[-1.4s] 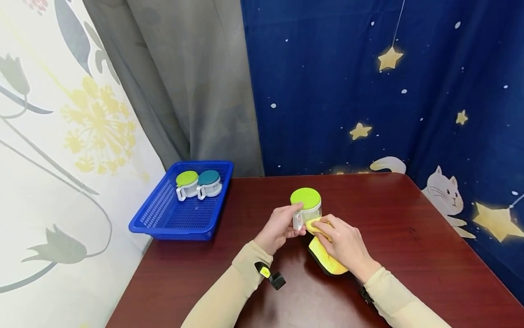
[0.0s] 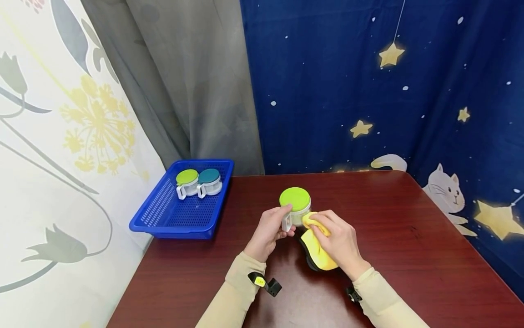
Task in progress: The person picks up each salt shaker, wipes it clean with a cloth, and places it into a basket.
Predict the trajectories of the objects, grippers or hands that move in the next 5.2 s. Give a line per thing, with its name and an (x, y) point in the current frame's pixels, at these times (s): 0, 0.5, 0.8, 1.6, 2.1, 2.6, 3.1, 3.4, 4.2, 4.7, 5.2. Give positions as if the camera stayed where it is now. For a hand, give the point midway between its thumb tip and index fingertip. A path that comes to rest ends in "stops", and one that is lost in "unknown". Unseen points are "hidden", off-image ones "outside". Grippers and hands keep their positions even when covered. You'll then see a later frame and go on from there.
salt shaker with lime green lid: (296, 205) (293, 206) (295, 210) (295, 211) (293, 210) (288, 211) (286, 213) (286, 214) (291, 214) (293, 219) (293, 221)
yellow cleaning cloth: (318, 245) (320, 249) (319, 241) (309, 236) (312, 245) (310, 243) (311, 233) (313, 231) (318, 243) (322, 232) (323, 231)
left hand: (289, 211) (285, 214) (286, 220) (288, 221) (284, 220) (277, 223) (278, 223) (278, 224) (279, 226) (276, 229) (280, 228)
right hand: (305, 223) (307, 224) (311, 213) (307, 210) (308, 219) (305, 216) (303, 208) (302, 206) (304, 215) (307, 205) (307, 205)

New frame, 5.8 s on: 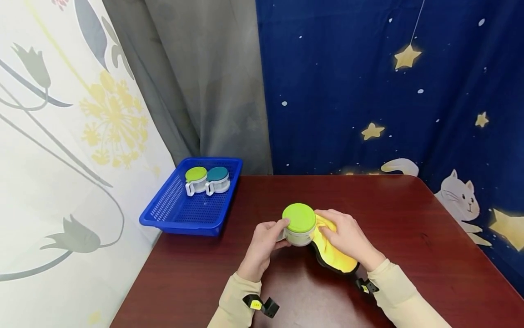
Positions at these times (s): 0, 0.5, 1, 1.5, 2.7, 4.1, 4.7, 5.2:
salt shaker with lime green lid: (299, 223) (299, 225) (302, 232) (300, 229) (303, 235) (293, 216) stops
yellow cleaning cloth: (332, 246) (334, 245) (338, 238) (334, 250) (339, 237) (329, 247) (321, 242) (320, 238)
left hand: (282, 229) (284, 229) (287, 230) (284, 226) (287, 231) (277, 214) (275, 219) (281, 222)
right hand: (312, 221) (313, 218) (313, 213) (309, 226) (313, 212) (309, 223) (304, 217) (302, 214)

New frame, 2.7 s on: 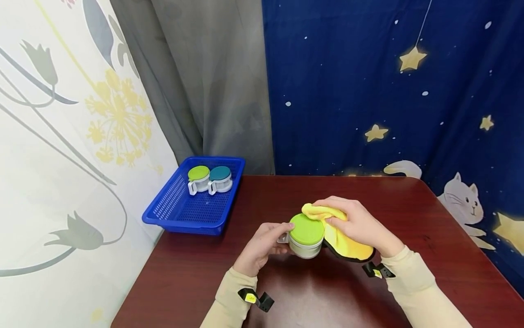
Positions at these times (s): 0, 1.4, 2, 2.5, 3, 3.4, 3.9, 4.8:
salt shaker with lime green lid: (306, 235) (296, 217) (294, 212) (298, 214) (303, 217) (301, 218) (302, 220) (307, 223)
yellow cleaning cloth: (342, 238) (332, 248) (324, 243) (323, 239) (331, 233) (327, 246) (327, 247) (331, 236)
left hand: (290, 231) (280, 214) (278, 219) (284, 222) (286, 226) (288, 228) (291, 232) (292, 234)
right hand: (316, 212) (313, 224) (308, 218) (305, 215) (313, 207) (304, 219) (306, 218) (314, 208)

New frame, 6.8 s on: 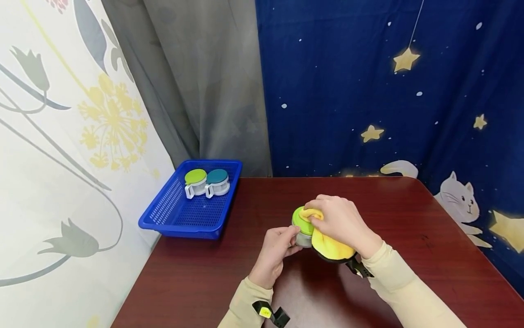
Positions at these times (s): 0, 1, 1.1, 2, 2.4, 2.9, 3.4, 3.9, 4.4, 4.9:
salt shaker with lime green lid: (303, 227) (305, 229) (305, 229) (297, 215) (291, 208) (284, 206) (264, 195) (229, 180) (211, 180) (215, 192)
yellow cleaning cloth: (328, 241) (326, 230) (326, 230) (338, 222) (345, 219) (359, 223) (369, 227) (385, 234) (395, 235) (401, 235)
left hand: (292, 237) (292, 240) (292, 240) (278, 225) (272, 217) (265, 213) (243, 198) (211, 178) (196, 178) (199, 190)
right hand: (302, 215) (305, 205) (305, 205) (318, 193) (327, 190) (340, 194) (350, 200) (365, 206) (377, 208) (384, 209)

